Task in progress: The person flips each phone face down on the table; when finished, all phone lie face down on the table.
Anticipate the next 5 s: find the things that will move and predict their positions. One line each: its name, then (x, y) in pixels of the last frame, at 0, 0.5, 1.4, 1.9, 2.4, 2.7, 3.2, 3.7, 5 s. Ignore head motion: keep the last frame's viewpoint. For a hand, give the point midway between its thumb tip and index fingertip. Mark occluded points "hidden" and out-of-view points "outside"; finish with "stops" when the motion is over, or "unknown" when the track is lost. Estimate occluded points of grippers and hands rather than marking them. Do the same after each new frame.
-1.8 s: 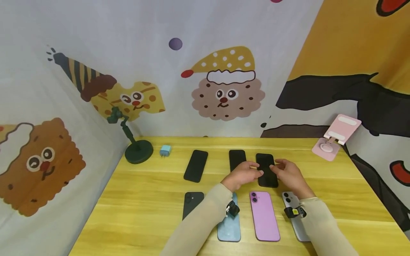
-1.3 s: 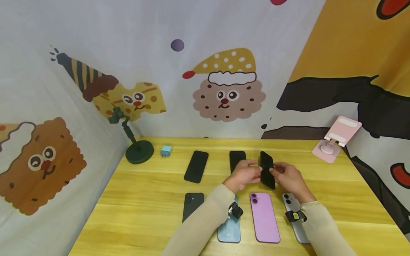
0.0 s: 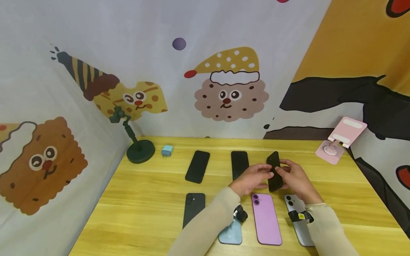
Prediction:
left hand: (275, 171) (267, 168) (269, 170) (268, 173) (265, 175) (266, 174) (258, 167) (237, 164) (234, 163)
right hand: (278, 164) (282, 162) (284, 166) (283, 171) (282, 172) (282, 172) (274, 165) (258, 160) (242, 164)

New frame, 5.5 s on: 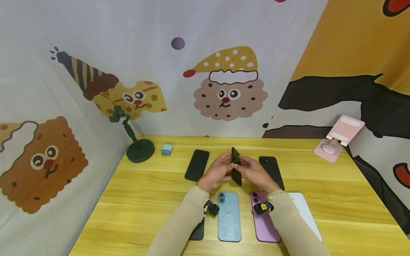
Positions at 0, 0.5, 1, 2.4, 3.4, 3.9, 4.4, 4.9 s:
left hand: (235, 158) (240, 161) (238, 159) (234, 163) (234, 167) (234, 168) (225, 166) (201, 163)
right hand: (237, 161) (239, 160) (244, 158) (248, 161) (248, 166) (247, 167) (240, 161) (219, 160)

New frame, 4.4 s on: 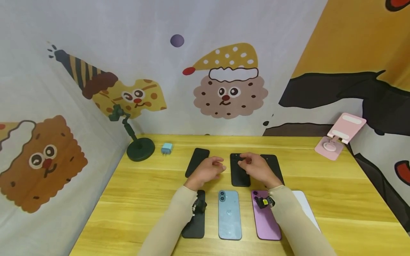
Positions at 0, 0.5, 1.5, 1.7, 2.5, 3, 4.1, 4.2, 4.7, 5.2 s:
black smartphone: (196, 161) (196, 161) (196, 163) (196, 165) (198, 167) (203, 167) (207, 164) stops
left hand: (226, 165) (201, 161) (191, 157) (190, 157) (196, 160) (205, 160) (203, 158) stops
right hand: (240, 160) (220, 158) (206, 158) (205, 159) (206, 163) (206, 158) (213, 156) stops

